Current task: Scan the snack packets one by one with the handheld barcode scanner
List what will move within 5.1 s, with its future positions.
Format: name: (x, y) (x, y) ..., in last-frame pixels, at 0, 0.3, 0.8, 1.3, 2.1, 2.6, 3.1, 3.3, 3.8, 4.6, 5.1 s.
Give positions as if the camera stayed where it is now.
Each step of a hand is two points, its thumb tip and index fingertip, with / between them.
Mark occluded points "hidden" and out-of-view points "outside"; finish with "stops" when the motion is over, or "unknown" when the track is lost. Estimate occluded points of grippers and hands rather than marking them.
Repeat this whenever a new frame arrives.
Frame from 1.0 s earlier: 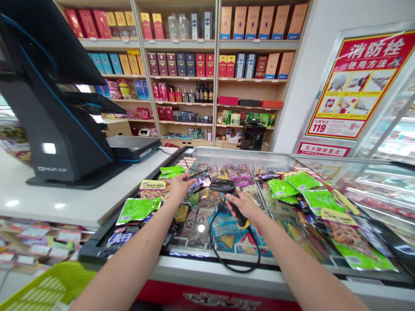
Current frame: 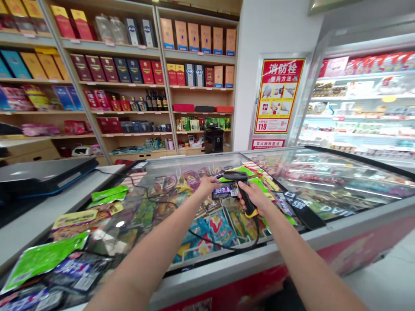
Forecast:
black and yellow barcode scanner: (243, 188) (252, 187) (230, 191) (184, 198) (182, 201) (181, 203) (181, 203) (182, 202) (206, 192) (250, 188) (208, 192)
purple and black snack packet: (224, 190) (237, 196) (237, 199) stops
purple and black snack packet: (81, 270) (81, 270) (81, 270) (81, 270) (114, 195) (136, 193) (139, 193) (140, 193) (176, 187) (235, 181) (240, 186)
left hand: (223, 185)/(220, 185) (235, 188)/(233, 181) (202, 188)/(199, 185) (93, 237)/(79, 240) (125, 191)/(124, 192) (139, 190)/(139, 194) (141, 190)/(139, 195) (141, 190)/(140, 194) (176, 183)/(176, 183) (236, 184)/(231, 175) (174, 183)/(170, 178)
right hand: (235, 183)/(240, 190) (246, 181)/(250, 189) (223, 185)/(227, 191) (175, 193)/(182, 198) (172, 198)/(180, 207) (172, 202)/(179, 208) (171, 202)/(179, 208) (172, 201)/(179, 207) (197, 188)/(203, 193) (244, 182)/(247, 189) (199, 187)/(204, 192)

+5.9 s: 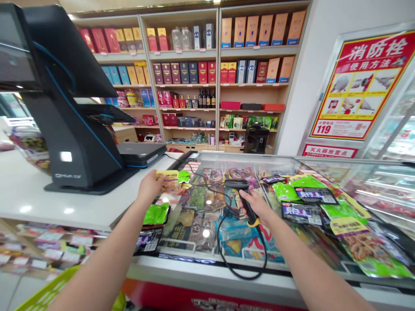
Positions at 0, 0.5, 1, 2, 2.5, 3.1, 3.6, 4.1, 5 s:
black and yellow barcode scanner: (244, 196) (246, 198) (243, 199) (353, 207) (348, 209) (275, 195) (250, 188) (251, 193) (242, 201)
yellow-topped snack packet: (168, 181) (212, 176) (211, 176) (300, 182) (327, 197) stops
bright green snack packet: (156, 214) (156, 214) (156, 214) (156, 214) (156, 214) (153, 215) (174, 202) (210, 178) (217, 177)
left hand: (163, 177)/(160, 178) (206, 174)/(205, 175) (206, 174)/(205, 175) (299, 175)/(296, 175) (300, 177)/(292, 169) (162, 205)/(146, 204) (172, 206)/(165, 203) (206, 170)/(205, 171) (208, 175)/(208, 177)
right hand: (237, 191)/(241, 200) (239, 193)/(242, 200) (235, 196)/(239, 203) (342, 197)/(342, 205) (340, 199)/(342, 210) (267, 186)/(270, 196) (243, 183)/(246, 189) (245, 187)/(248, 193) (234, 200)/(239, 204)

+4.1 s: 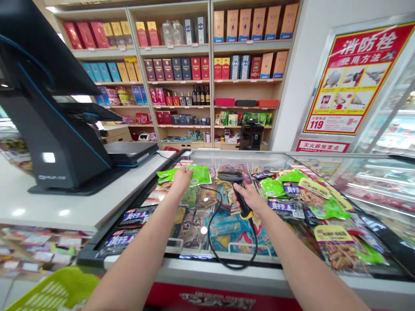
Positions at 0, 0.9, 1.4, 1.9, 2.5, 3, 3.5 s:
black and yellow barcode scanner: (237, 189) (229, 197) (245, 193) (324, 197) (306, 197) (243, 190) (232, 191)
bright green snack packet: (198, 175) (206, 175) (217, 175) (283, 183) (273, 187) stops
purple and black snack packet: (138, 215) (138, 215) (138, 215) hidden hidden (142, 217) (182, 201)
purple and black snack packet: (121, 241) (121, 241) (121, 241) (121, 241) (121, 241) (121, 241) (166, 228)
left hand: (195, 168)/(194, 169) (198, 173)/(198, 174) (211, 171)/(210, 173) (290, 179)/(288, 179) (262, 183)/(260, 177) (152, 204)/(138, 204) (186, 198)/(178, 194)
right hand: (231, 184)/(235, 189) (221, 196)/(227, 201) (237, 189)/(242, 195) (313, 190)/(316, 198) (297, 189)/(297, 196) (236, 184)/(241, 190) (225, 185)/(231, 192)

